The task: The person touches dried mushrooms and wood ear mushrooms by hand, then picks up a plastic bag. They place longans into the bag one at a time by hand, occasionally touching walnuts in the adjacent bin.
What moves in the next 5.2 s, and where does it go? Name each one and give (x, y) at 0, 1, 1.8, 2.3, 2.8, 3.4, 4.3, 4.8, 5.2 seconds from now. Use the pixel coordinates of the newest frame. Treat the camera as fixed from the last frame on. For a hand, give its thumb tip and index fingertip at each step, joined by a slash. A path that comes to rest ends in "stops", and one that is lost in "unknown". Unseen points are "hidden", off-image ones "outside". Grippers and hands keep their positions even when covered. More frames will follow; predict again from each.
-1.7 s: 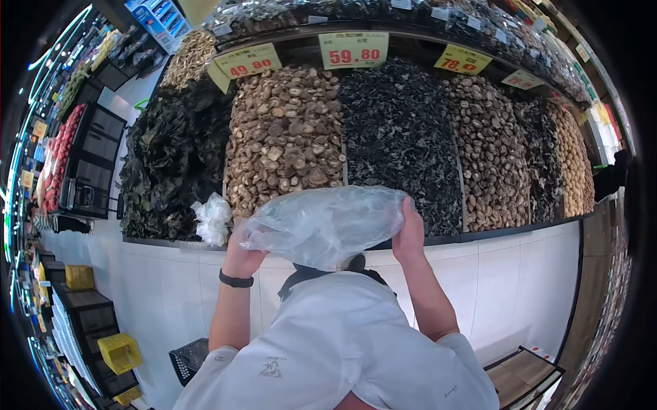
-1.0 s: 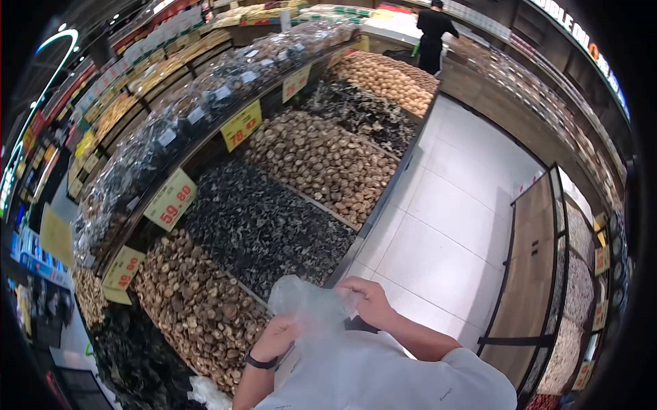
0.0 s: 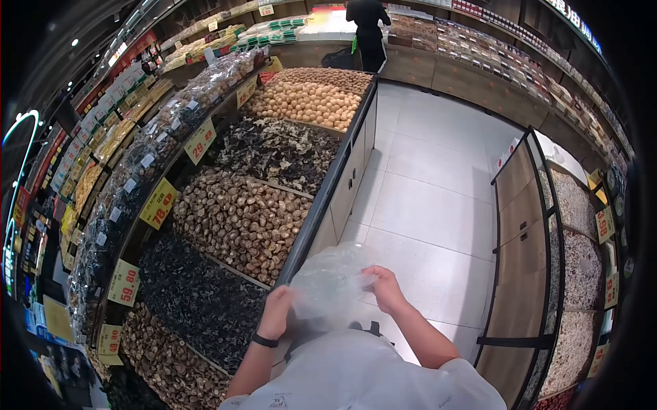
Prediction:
clear plastic bag: (331, 283) (353, 204) (396, 141) (388, 124) (374, 96) (356, 90) (365, 77) (354, 79) (348, 81)
left hand: (292, 293)/(297, 293) (328, 213)/(335, 211) (374, 135)/(378, 140) (367, 110)/(375, 115) (366, 93)/(356, 90) (333, 91)/(336, 91) (350, 78)/(355, 80) (349, 76)/(343, 79) (337, 81)/(336, 83)
right hand: (364, 282)/(359, 276) (375, 198)/(368, 195) (415, 129)/(413, 133) (403, 127)/(402, 131) (387, 92)/(382, 97) (368, 81)/(363, 88) (364, 71)/(364, 74) (355, 73)/(354, 80) (351, 74)/(349, 81)

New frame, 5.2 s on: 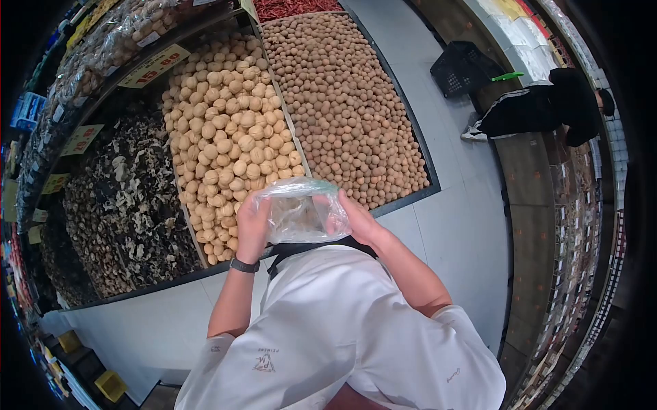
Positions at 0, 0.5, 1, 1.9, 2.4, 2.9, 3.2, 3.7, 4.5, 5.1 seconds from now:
clear plastic bag: (301, 211) (298, 205) (300, 238) (343, 219) (311, 214) (304, 198) (302, 197) (312, 196) stops
left hand: (268, 198)/(272, 192) (260, 197)/(262, 192) (261, 245)/(270, 246) (332, 244)/(341, 234) (274, 210)/(283, 205) (266, 189)/(271, 184) (269, 185)/(272, 179) (279, 179)/(269, 170) (282, 182)/(264, 173) (281, 183)/(267, 173)
right hand: (339, 192)/(315, 202) (331, 210)/(320, 216) (327, 222)/(317, 214) (331, 245)/(329, 224) (329, 237)/(319, 208) (315, 222)/(300, 212) (321, 224)/(298, 213) (363, 163)/(372, 133) (352, 158)/(360, 135) (352, 149)/(359, 142)

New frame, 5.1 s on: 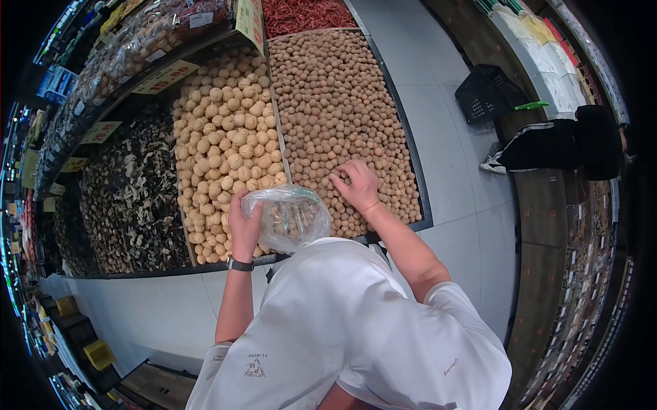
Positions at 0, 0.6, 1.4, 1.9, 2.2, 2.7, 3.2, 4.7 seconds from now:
small brown longan: (342, 175) (320, 164) hidden hidden hidden hidden hidden hidden
small brown longan: hidden hidden hidden hidden hidden (326, 161) (299, 188) hidden
right hand: (334, 176)/(342, 170) (316, 166)/(321, 165) (318, 176)/(329, 142) (319, 171)/(322, 154) (320, 167)/(323, 155) (323, 161)/(324, 157) (291, 188)/(292, 183) (344, 164)/(353, 150)

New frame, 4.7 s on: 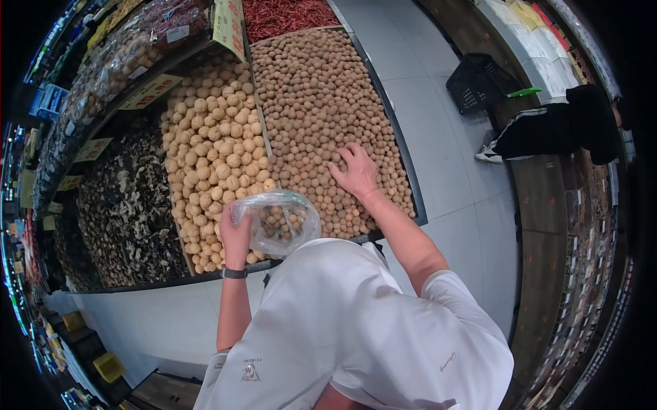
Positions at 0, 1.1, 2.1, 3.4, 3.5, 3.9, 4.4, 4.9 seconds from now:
small brown longan: hidden hidden hidden (331, 169) (331, 168) (331, 170) (308, 166) hidden
right hand: (331, 166)/(340, 152) (295, 174)/(301, 167) (317, 180)/(329, 147) (325, 166)/(327, 160) (325, 165)/(326, 161) (326, 166)/(325, 161) (299, 169)/(299, 162) (300, 194)/(298, 182)

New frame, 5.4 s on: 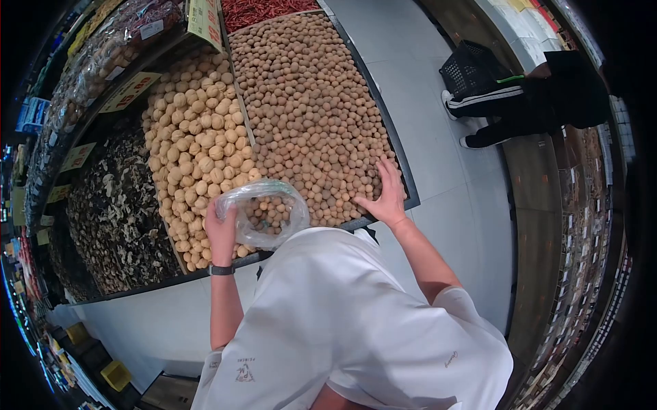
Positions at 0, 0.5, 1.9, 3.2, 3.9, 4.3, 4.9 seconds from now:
clear plastic bag: (266, 213) (266, 213) (266, 213) (257, 202) stops
left hand: (233, 206)/(225, 196) (231, 205)/(223, 196) (231, 205)/(222, 196) (346, 222)/(371, 198) (357, 212)/(368, 201) (355, 193)/(360, 184) (346, 187)/(359, 159)
right hand: (357, 200)/(378, 163) (343, 183)/(363, 153) (283, 173)/(284, 163) (364, 226)/(380, 198) (371, 207)/(381, 188) (366, 199)/(377, 174) (355, 183)/(370, 156)

